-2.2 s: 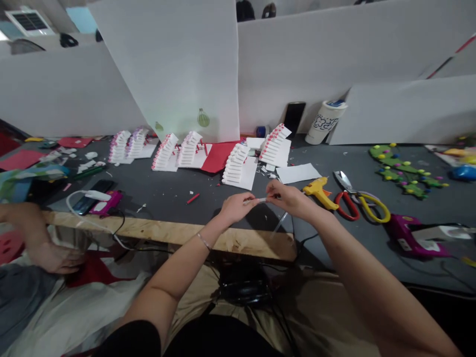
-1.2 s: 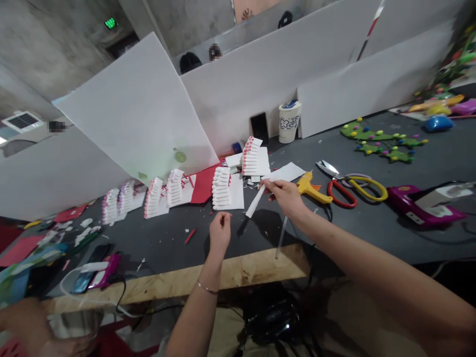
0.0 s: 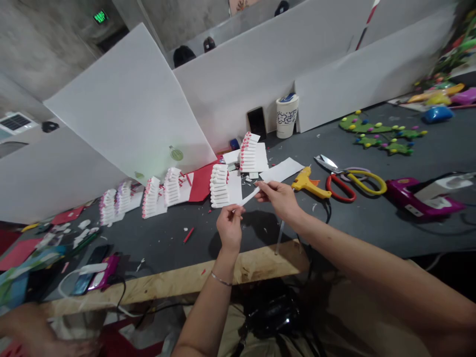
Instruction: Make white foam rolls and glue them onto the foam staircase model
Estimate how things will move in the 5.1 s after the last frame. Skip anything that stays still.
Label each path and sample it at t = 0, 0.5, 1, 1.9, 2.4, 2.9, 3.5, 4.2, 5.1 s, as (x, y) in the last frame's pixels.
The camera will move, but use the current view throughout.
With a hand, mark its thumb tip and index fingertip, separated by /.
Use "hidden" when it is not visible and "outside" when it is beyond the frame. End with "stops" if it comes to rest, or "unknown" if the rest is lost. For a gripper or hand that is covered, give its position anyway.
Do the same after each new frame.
white foam strip: (250, 196) (250, 198) (250, 198) (245, 215) (245, 216) (248, 216) (249, 214) (252, 214) (250, 187)
left hand: (240, 207)/(239, 209) (245, 207)/(239, 214) (239, 206)/(238, 205) (231, 218)/(233, 218) (230, 219)/(236, 220) (237, 223)/(239, 226) (246, 228)/(251, 215) (248, 221)/(248, 216) (244, 194)/(247, 201)
right hand: (257, 182)/(256, 187) (258, 183)/(255, 185) (256, 190)/(256, 192) (260, 210)/(259, 213) (259, 212)/(258, 217) (263, 217)/(262, 218) (272, 213)/(263, 216) (260, 212)/(261, 213) (257, 182)/(259, 183)

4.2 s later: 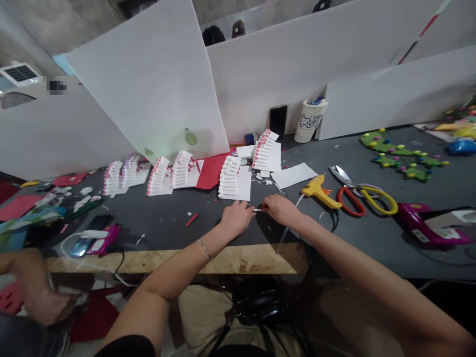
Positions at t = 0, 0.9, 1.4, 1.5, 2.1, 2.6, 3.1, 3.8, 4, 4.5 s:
white foam strip: (257, 209) (263, 183) (261, 179) (260, 181) (259, 186) (257, 197) (258, 186) stops
left hand: (252, 215)/(253, 211) (255, 188)/(256, 196) (256, 185)/(260, 191) (255, 189)/(258, 196) (255, 194)/(259, 203) (249, 206)/(254, 201) (252, 218)/(258, 215) (249, 218)/(251, 216) stops
right hand: (265, 209)/(266, 210) (272, 179)/(273, 180) (261, 176)/(259, 183) (267, 172)/(262, 177) (260, 182)/(259, 187) (257, 189)/(255, 198) (252, 197)/(253, 207) stops

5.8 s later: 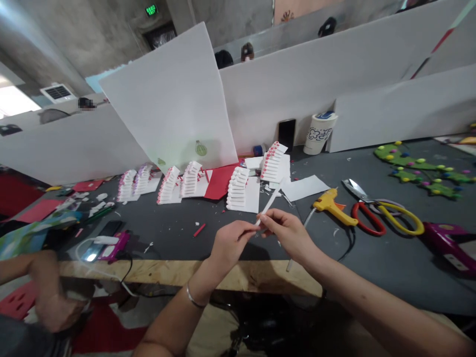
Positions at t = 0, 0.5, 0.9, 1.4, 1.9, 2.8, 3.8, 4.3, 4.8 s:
left hand: (252, 232)/(258, 231) (252, 233)/(256, 235) (253, 236)/(256, 237) (252, 242)/(256, 243) (253, 237)/(261, 235) (253, 235)/(253, 235) (255, 233)/(256, 232) stops
right hand: (259, 216)/(260, 224) (256, 220)/(257, 228) (256, 221)/(257, 229) (254, 227)/(255, 233) (257, 221)/(257, 226) (255, 223)/(255, 230) stops

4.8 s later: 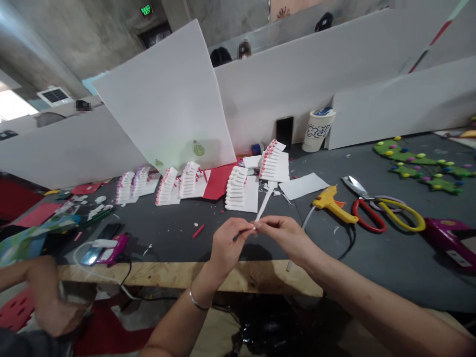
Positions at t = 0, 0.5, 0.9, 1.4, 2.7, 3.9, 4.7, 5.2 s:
white foam strip: (263, 205) (269, 208) (276, 215) (274, 207) (271, 212) (267, 207) (267, 212) (266, 212)
left hand: (252, 231)/(254, 231) (251, 229)/(253, 230) (254, 226)/(257, 226) (258, 222)/(256, 216) (264, 215)/(267, 215) (267, 214)/(268, 205) (264, 216)/(266, 216) (268, 217)/(269, 209)
right hand: (254, 224)/(252, 231) (256, 225)/(255, 227) (255, 225)/(255, 228) (258, 217)/(256, 219) (268, 211)/(273, 221) (267, 208)/(266, 214) (266, 215)/(270, 221) (267, 212)/(270, 219)

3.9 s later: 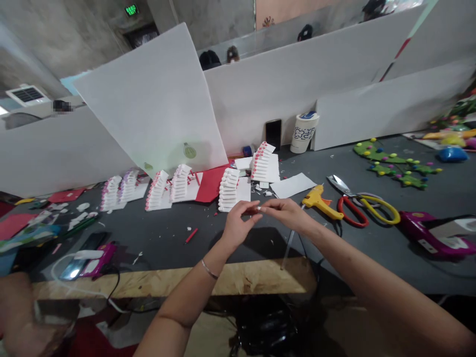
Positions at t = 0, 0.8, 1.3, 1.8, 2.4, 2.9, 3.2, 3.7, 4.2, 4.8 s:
left hand: (260, 215)/(261, 206) (257, 217)/(260, 218) (261, 219)/(262, 211) (259, 220)/(261, 219) (260, 218)/(262, 211) (258, 219)/(261, 216) (257, 217)/(258, 218) (260, 217)/(260, 213) (259, 219)/(260, 218) (260, 218)/(260, 211)
right hand: (260, 209)/(259, 215) (259, 216)/(264, 222) (260, 213)/(264, 220) (260, 218)/(265, 223) (259, 215)/(262, 220) (258, 217)/(267, 223) (259, 217)/(264, 222) (259, 216)/(261, 220) (260, 217)/(266, 223) (258, 215)/(260, 219)

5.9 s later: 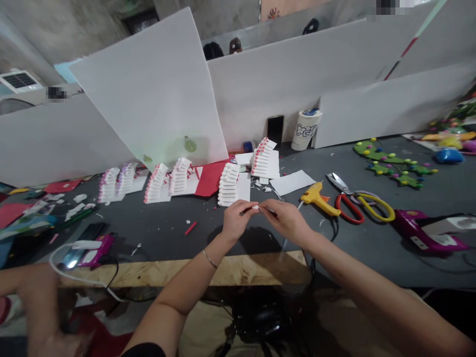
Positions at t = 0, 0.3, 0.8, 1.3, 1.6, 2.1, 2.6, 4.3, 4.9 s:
white foam strip: (257, 206) (256, 209) (257, 210) (259, 209) (259, 207) (258, 205) (258, 208) (253, 201) (252, 197)
scissors with red and yellow handles: (350, 196) (350, 196) (350, 196) (350, 196) (350, 196) (350, 196) (350, 196) hidden (288, 220)
left hand: (259, 210)/(259, 206) (262, 215)/(259, 208) (260, 214)/(260, 211) (260, 211)/(259, 211) (260, 207)/(258, 207) (259, 208)/(259, 204) (259, 208)/(257, 208) (250, 201)/(247, 202) (247, 198)/(245, 202)

